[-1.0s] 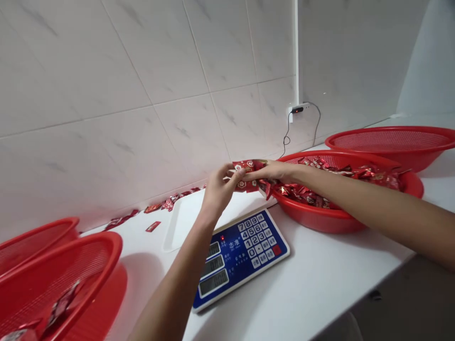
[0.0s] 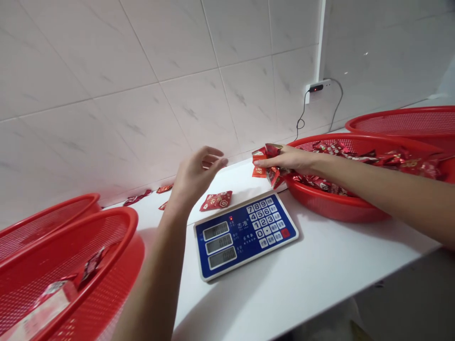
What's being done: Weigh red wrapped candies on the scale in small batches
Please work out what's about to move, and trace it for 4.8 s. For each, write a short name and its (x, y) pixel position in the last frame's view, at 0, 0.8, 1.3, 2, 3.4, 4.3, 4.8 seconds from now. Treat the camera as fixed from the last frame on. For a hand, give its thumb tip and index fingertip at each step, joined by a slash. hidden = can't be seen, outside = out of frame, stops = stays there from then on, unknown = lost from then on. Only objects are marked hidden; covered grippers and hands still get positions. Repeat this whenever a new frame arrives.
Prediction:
handful of red wrapped candies: (271, 163) (269, 160) (268, 162) (267, 168) (277, 170) stops
small orange-red sachet: (259, 172) (233, 186) stops
left hand: (226, 161)/(224, 158) (226, 191)/(220, 187) (242, 185)/(233, 180) (233, 164)/(228, 165) (230, 178)/(228, 179) (229, 173)/(219, 173) (235, 181)/(232, 183)
right hand: (252, 166)/(257, 163) (252, 154)/(261, 157) (249, 157)/(258, 157) (249, 160)/(257, 163) (251, 168)/(260, 170) (251, 174)/(258, 173) (250, 175)/(258, 174)

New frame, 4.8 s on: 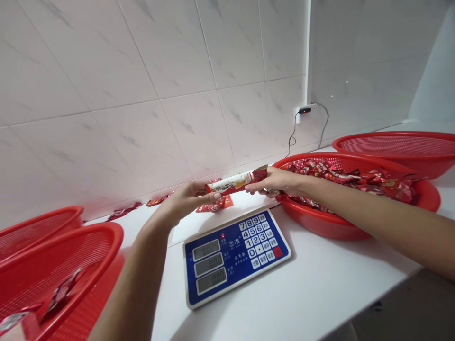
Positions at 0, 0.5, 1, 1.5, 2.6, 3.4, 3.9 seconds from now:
long red and white stick packet: (237, 181) (236, 182) (215, 174) hidden hidden hidden hidden
red candy with cream label: hidden hidden hidden hidden hidden (250, 186) (236, 196)
left hand: (228, 199)/(225, 199) (227, 193)/(220, 198) (218, 178)/(211, 185) (238, 188)/(234, 188) (239, 190)/(229, 201) (258, 189)/(252, 183) (239, 191)/(239, 191)
right hand: (243, 191)/(250, 191) (240, 183)/(248, 182) (245, 180)/(251, 182) (244, 204)/(244, 206) (234, 187)/(242, 190) (250, 180)/(238, 166) (237, 192)/(249, 204)

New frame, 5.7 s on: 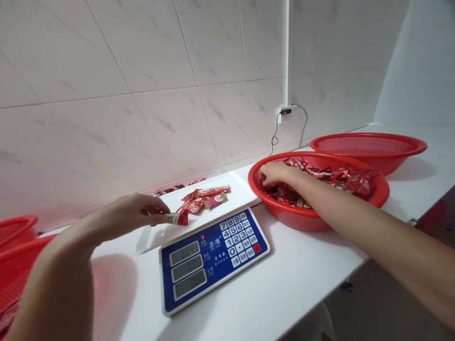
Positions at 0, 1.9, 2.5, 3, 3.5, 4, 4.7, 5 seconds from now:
red candy with cream label: (173, 218) (192, 213) stops
small shiny red candy: hidden (232, 168) (224, 190) (231, 199) stops
right hand: (266, 190)/(267, 187) (231, 173)/(230, 166) (227, 191)/(219, 180) (231, 189)/(226, 182) (230, 199)/(223, 195) (232, 202)/(222, 198) (233, 198)/(221, 194) (234, 199)/(222, 194)

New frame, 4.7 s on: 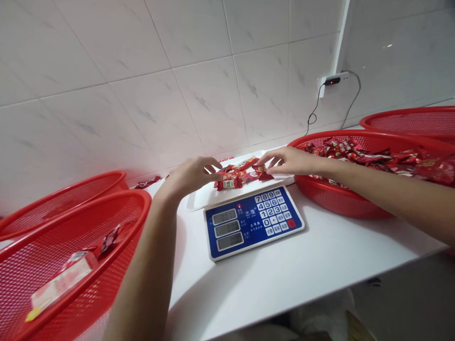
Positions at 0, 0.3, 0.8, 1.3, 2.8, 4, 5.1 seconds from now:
red candy with cream label: (228, 184) (228, 184) (223, 173) (210, 132) (223, 186) stops
left hand: (221, 175)/(222, 171) (229, 181)/(230, 174) (225, 174)/(222, 175) (213, 136)/(211, 129) (245, 177)/(241, 172) unknown
right hand: (269, 172)/(256, 168) (270, 172)/(256, 168) (264, 169)/(256, 163) (264, 170)/(257, 164) (268, 168)/(258, 163) (269, 162)/(261, 160) (329, 136)/(334, 138)

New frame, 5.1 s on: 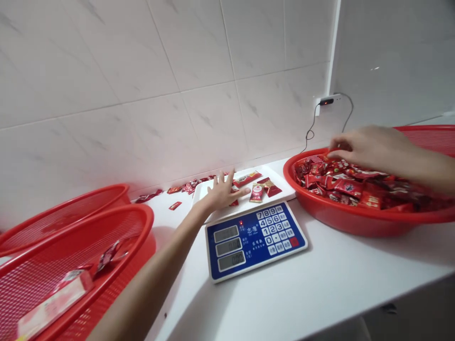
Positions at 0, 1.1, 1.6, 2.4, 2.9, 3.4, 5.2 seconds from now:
batch of assorted red candies: (245, 190) (247, 187) (242, 192) (214, 197) (231, 200) (231, 195) hidden
left hand: (253, 189)/(234, 169) (262, 195)/(257, 172) (244, 195)/(245, 193) (221, 187)/(222, 190) (238, 206)/(241, 193) (232, 199)/(238, 195) (161, 155)/(162, 156)
right hand: (327, 154)/(331, 156) (256, 196)/(239, 190) (276, 181)/(267, 180) (275, 192)/(265, 195) (241, 197)/(230, 202) (284, 177)/(278, 180) (331, 188)/(322, 180)

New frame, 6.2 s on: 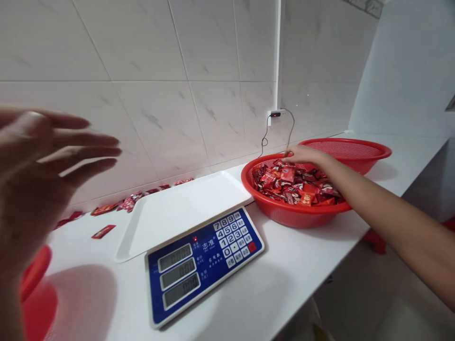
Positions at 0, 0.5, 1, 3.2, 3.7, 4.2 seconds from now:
flat red packet with white lettering: hidden hidden (280, 149) (199, 200) stops
red packet with cartoon picture: hidden hidden hidden (289, 166) (199, 164) hidden
right hand: (280, 165)/(282, 162) (285, 180)/(290, 174) (278, 158)/(277, 153) (289, 171)/(295, 169) (214, 162)/(209, 158) (287, 171)/(291, 170)

